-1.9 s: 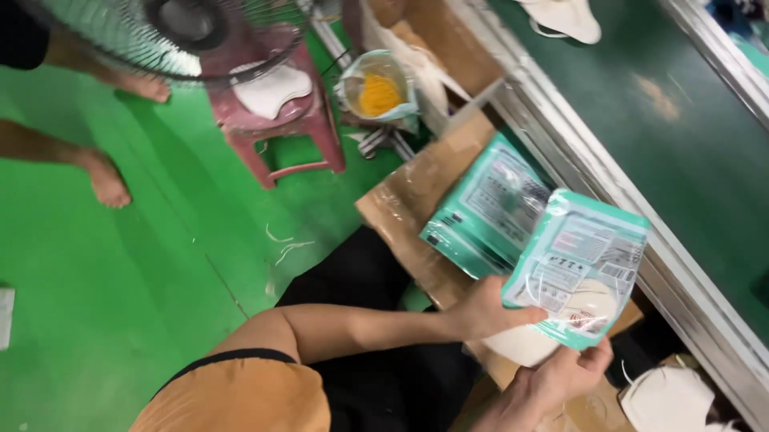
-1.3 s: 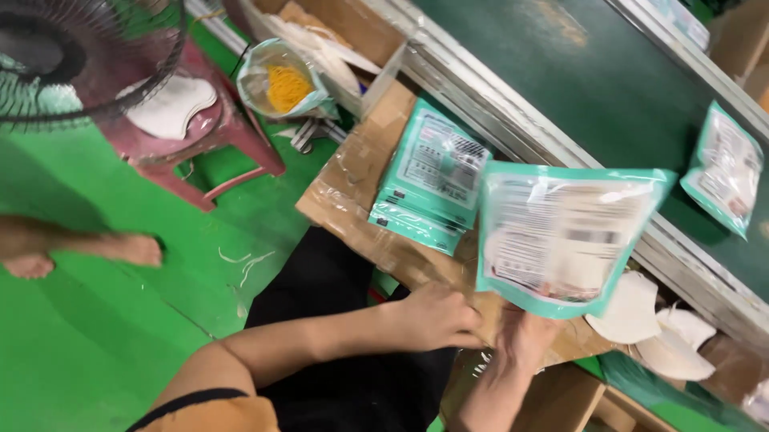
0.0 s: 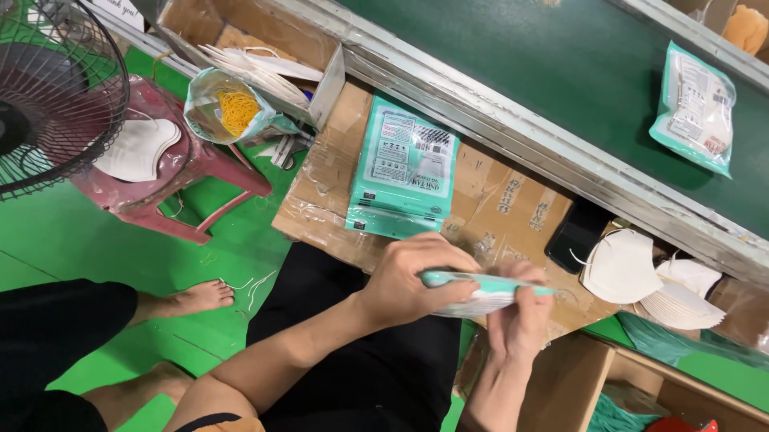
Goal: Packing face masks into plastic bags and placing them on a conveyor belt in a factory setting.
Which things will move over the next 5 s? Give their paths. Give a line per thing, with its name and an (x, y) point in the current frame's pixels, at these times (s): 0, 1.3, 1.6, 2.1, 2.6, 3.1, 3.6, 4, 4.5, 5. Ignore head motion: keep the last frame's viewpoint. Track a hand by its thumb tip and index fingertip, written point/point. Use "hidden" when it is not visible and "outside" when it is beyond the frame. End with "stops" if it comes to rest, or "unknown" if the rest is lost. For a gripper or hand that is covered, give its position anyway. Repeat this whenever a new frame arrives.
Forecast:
teal plastic mask bag: (483, 292) (718, 151) stops
stack of white masks: hidden hidden outside (523, 19) (527, 110) (548, 244) (542, 271) (540, 277) (523, 277) (528, 270)
single white mask: hidden (249, 11) (249, 11) (289, 16) hidden hidden hidden hidden hidden hidden
right hand: (517, 285)/(515, 282) (582, 46)/(607, 40) outside (345, 30)/(334, 13) (547, 171)/(542, 164) (541, 268)/(625, 255) (533, 283)/(604, 267) (523, 292)/(597, 267) (502, 290)/(574, 262) (529, 286)/(540, 275)

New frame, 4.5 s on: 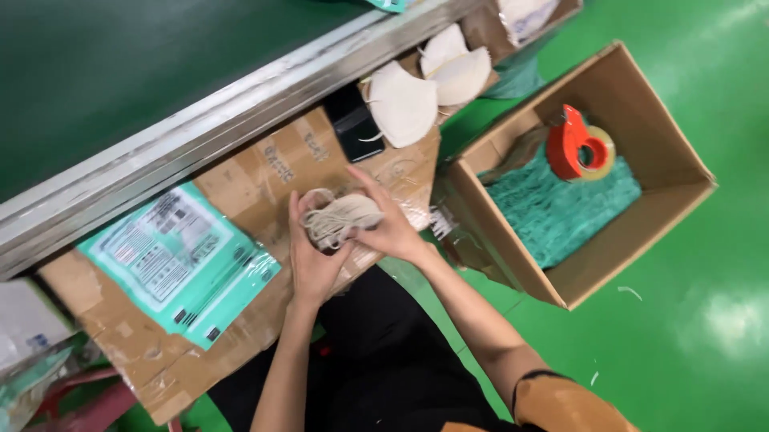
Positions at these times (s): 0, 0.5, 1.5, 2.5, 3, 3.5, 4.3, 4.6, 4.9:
teal plastic mask bag: (171, 257) (171, 257) (195, 224) (214, 229) (342, 240) (359, 272) (324, 238) (333, 14) (333, 14)
stack of white masks: (342, 220) (349, 198) (269, 265) (215, 232) (277, 254) (352, 282) (313, 250) hidden hidden
stack of white masks: hidden hidden hidden hidden hidden hidden outside outside (147, 122)
left hand: (353, 238)/(298, 192) (330, 235)/(277, 202) (211, 267)/(201, 260) (268, 274)/(260, 255) unknown
right hand: (346, 242)/(353, 167) (372, 196)/(371, 177) (263, 252)/(265, 237) (290, 253)/(276, 244) (322, 266)/(319, 243) (361, 227)/(361, 220) (337, 216)/(342, 206) (276, 101)/(264, 59) (294, 160)/(281, 107)

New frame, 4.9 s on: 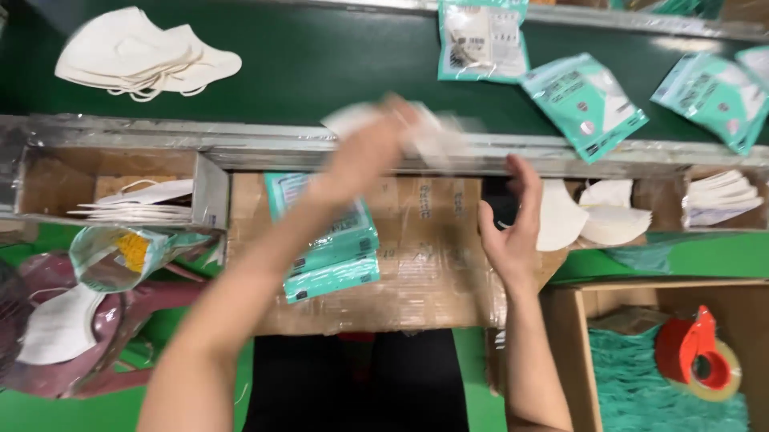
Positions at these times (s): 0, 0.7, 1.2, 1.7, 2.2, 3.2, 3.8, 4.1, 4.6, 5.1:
teal plastic mask bag: (322, 216) (322, 216) (322, 216) (305, 217) (295, 231) (382, 218) (369, 271) (372, 285) (378, 296) (384, 296)
stack of white masks: (396, 132) (443, 263) (452, 252) (422, 243) (354, 279) (392, 224) (372, 284) (374, 298) (379, 308) (388, 307)
left hand: (395, 145)/(408, 120) (442, 300)/(418, 228) (441, 281)/(417, 224) (323, 255)/(327, 247) (330, 250)/(328, 244) (402, 297)/(406, 280) (349, 277)/(345, 269) (339, 279)/(339, 271) (348, 285)/(346, 278) (373, 286)/(370, 281)
right hand: (474, 205)/(494, 167) (435, 286)/(486, 231) (466, 276)/(480, 250) (457, 240)/(451, 228) (373, 257)/(378, 248) (414, 262)/(406, 253) (431, 265)/(449, 243) (431, 264)/(432, 253) (433, 263)/(432, 265) (406, 282)/(411, 282)

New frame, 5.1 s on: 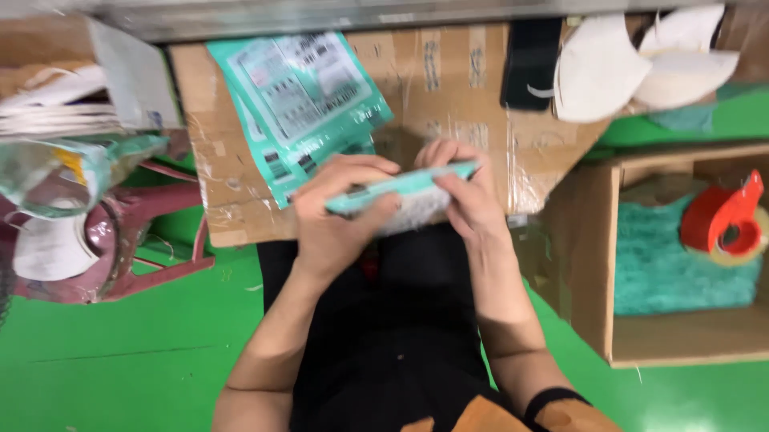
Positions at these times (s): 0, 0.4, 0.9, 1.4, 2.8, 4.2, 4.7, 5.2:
teal plastic mask bag: (406, 198) (564, 4) outside stops
teal plastic mask bag: (306, 94) (306, 94) (285, 79) (295, 91) (305, 92) stops
pile of empty teal bags: (303, 114) (303, 114) (292, 103) (299, 112) (296, 120) stops
stack of white masks: hidden hidden hidden hidden outside (472, 160) (477, 169) (485, 134)
left hand: (388, 181)/(383, 175) (393, 94)/(340, 9) (227, 124)/(209, 95) (253, 119)/(231, 88) outside (467, 188)/(446, 98) (466, 187)/(461, 113) (404, 170)/(399, 132)
right hand: (428, 174)/(434, 174) (593, 28)/(640, 20) (372, 83)/(368, 60) (347, 131)/(366, 88) (374, 84)/(376, 59) (474, 181)/(527, 112) (465, 188)/(515, 123) (507, 148)/(513, 129)

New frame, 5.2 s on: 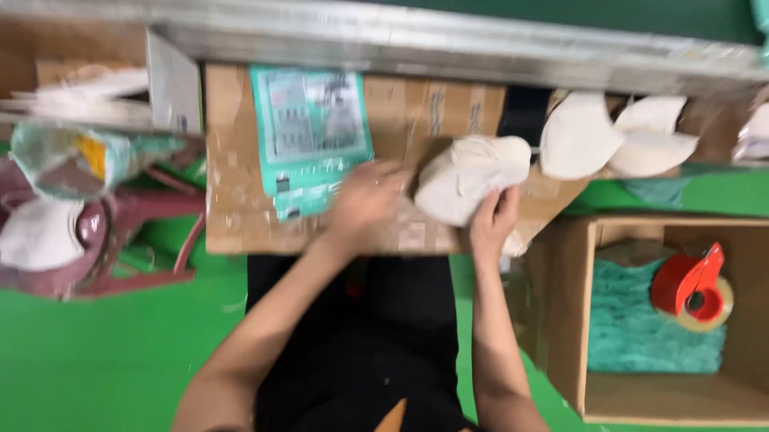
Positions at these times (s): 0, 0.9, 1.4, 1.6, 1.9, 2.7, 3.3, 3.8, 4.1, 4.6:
teal plastic mask bag: (312, 124) (330, 126) (351, 143) (322, 139) (384, 132) (411, 224) (416, 226) outside stops
stack of white masks: (472, 176) (371, 212) (383, 205) (380, 170) (395, 138) (413, 237) (412, 244) hidden hidden hidden
stack of white masks: hidden outside outside outside outside outside outside outside (470, 130) (458, 199)
left hand: (397, 204)/(394, 170) (335, 179)/(335, 172) (365, 193)/(359, 181) (357, 179)/(344, 164) (413, 223)/(414, 206) (365, 196)/(362, 181) (401, 217)/(397, 206) outside (442, 145)/(473, 122) (446, 228)/(431, 141)
right hand: (492, 190)/(498, 173) (381, 192)/(391, 182) (400, 180)/(416, 156) (398, 194)/(394, 182) (420, 191)/(416, 183) (473, 191)/(474, 186) (434, 208)/(436, 197) (482, 120)/(499, 89) (491, 153)/(519, 112) (446, 215)/(478, 164)

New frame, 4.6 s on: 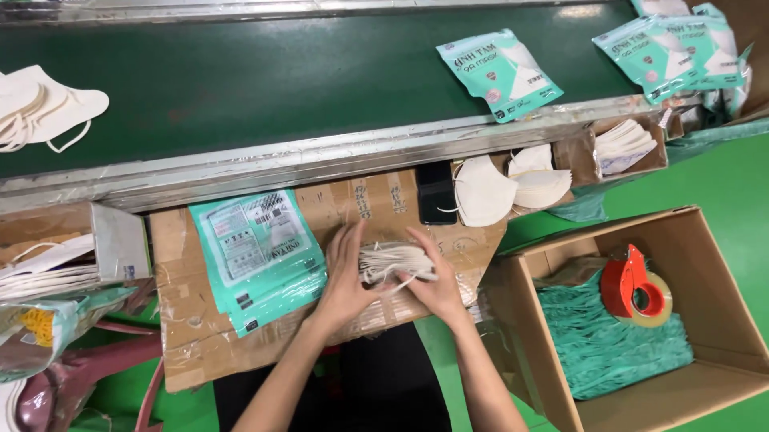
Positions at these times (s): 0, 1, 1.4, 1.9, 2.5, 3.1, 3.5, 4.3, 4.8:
teal plastic mask bag: (255, 246) (255, 246) (248, 231) (297, 246) (309, 226) (348, 209) (368, 281) (362, 312) (437, 124)
stack of white masks: (394, 264) (397, 251) (303, 281) (331, 286) (352, 264) (349, 215) (353, 243) (366, 323) hidden
left hand: (396, 292)/(362, 220) (307, 292)/(306, 272) (286, 267)/(280, 255) (316, 280)/(315, 275) (333, 274)/(325, 262) (387, 321)/(388, 310) (358, 293)/(354, 269) (331, 300)/(330, 289) (287, 150)/(228, 85)
right hand: (392, 280)/(407, 230) (422, 250)/(420, 234) (324, 262)/(326, 242) (338, 266)/(349, 253) (361, 249)/(399, 218) (383, 259)/(381, 253) (380, 294)/(381, 274) (395, 269)/(396, 267) (433, 157)/(447, 151)

